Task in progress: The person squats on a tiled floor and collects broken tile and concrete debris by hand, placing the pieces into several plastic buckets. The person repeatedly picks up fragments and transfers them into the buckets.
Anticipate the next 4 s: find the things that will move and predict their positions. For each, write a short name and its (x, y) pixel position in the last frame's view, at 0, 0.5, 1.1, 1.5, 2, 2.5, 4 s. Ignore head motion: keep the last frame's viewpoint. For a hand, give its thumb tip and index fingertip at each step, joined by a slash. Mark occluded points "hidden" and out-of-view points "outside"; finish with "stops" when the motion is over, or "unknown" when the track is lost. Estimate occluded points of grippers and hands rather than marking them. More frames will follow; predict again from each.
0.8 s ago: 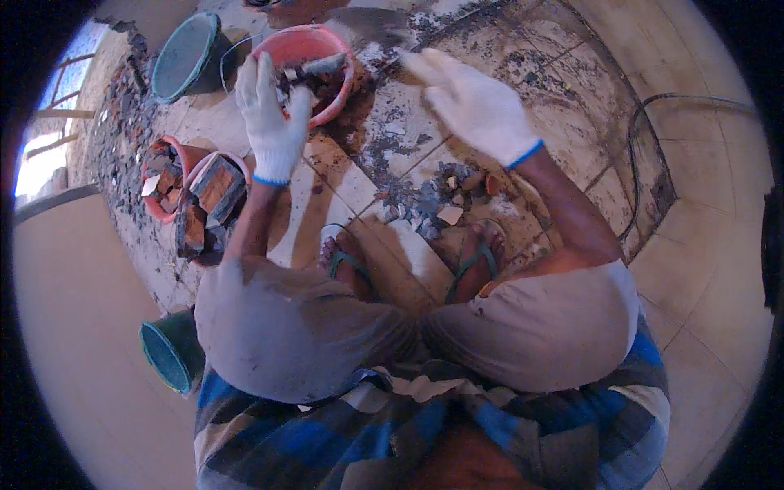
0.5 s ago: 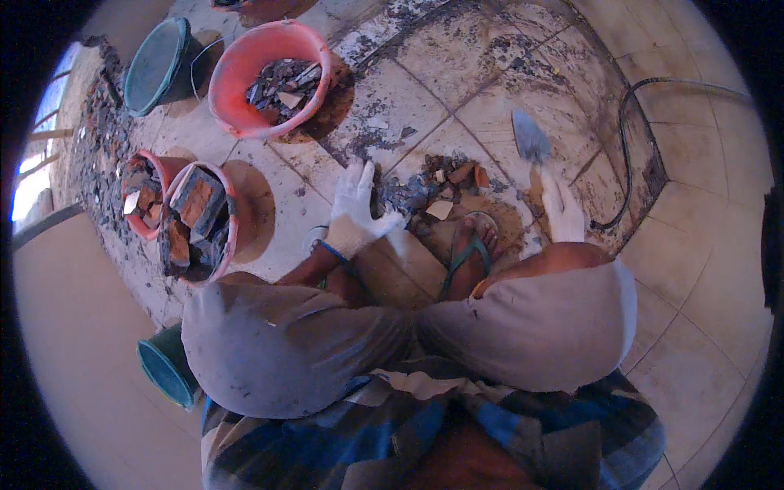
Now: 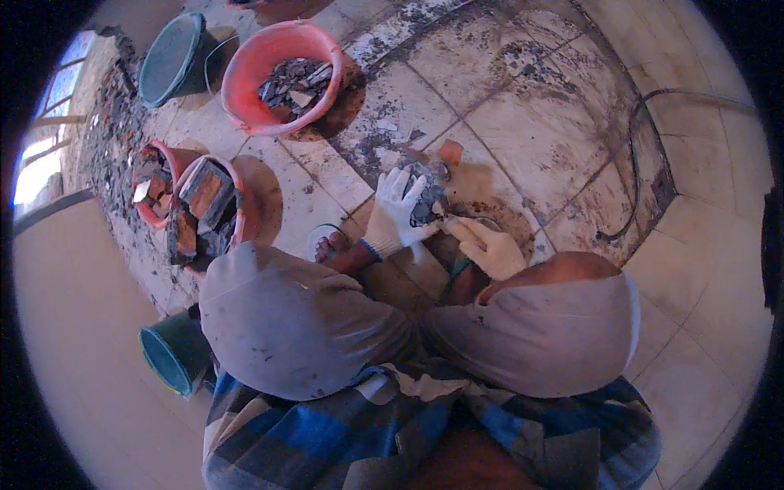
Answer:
metal trowel with wooden handle: (436, 206) (431, 176) (392, 34) (419, 174) (451, 163) (445, 213) (417, 179)
scoop of grey tile and concrete debris: (424, 191) (414, 164) (293, 85) stops
bunch of small mixed tile fragments: hidden hidden (390, 192) (390, 192) (415, 197) (403, 194) (377, 164)
orange brick fragment: (450, 152) (447, 153) (448, 151) (448, 151) (448, 151) (422, 174) (394, 120)
beige tile shard: (443, 220) (443, 220) (443, 220) (443, 220) (443, 220) (437, 197) (407, 167)
left hand: (432, 227)/(422, 177) (425, 185)/(421, 145) (289, 110)/(267, 70) (374, 195)/(357, 153) (416, 226)/(400, 175) (380, 207)/(356, 163) (410, 159)/(396, 119)
right hand: (468, 245)/(466, 219) (466, 205)/(458, 186) (451, 97)/(450, 61) (475, 191)/(454, 168) (503, 219)/(503, 189) (512, 225)/(495, 204) (463, 208)/(456, 186)

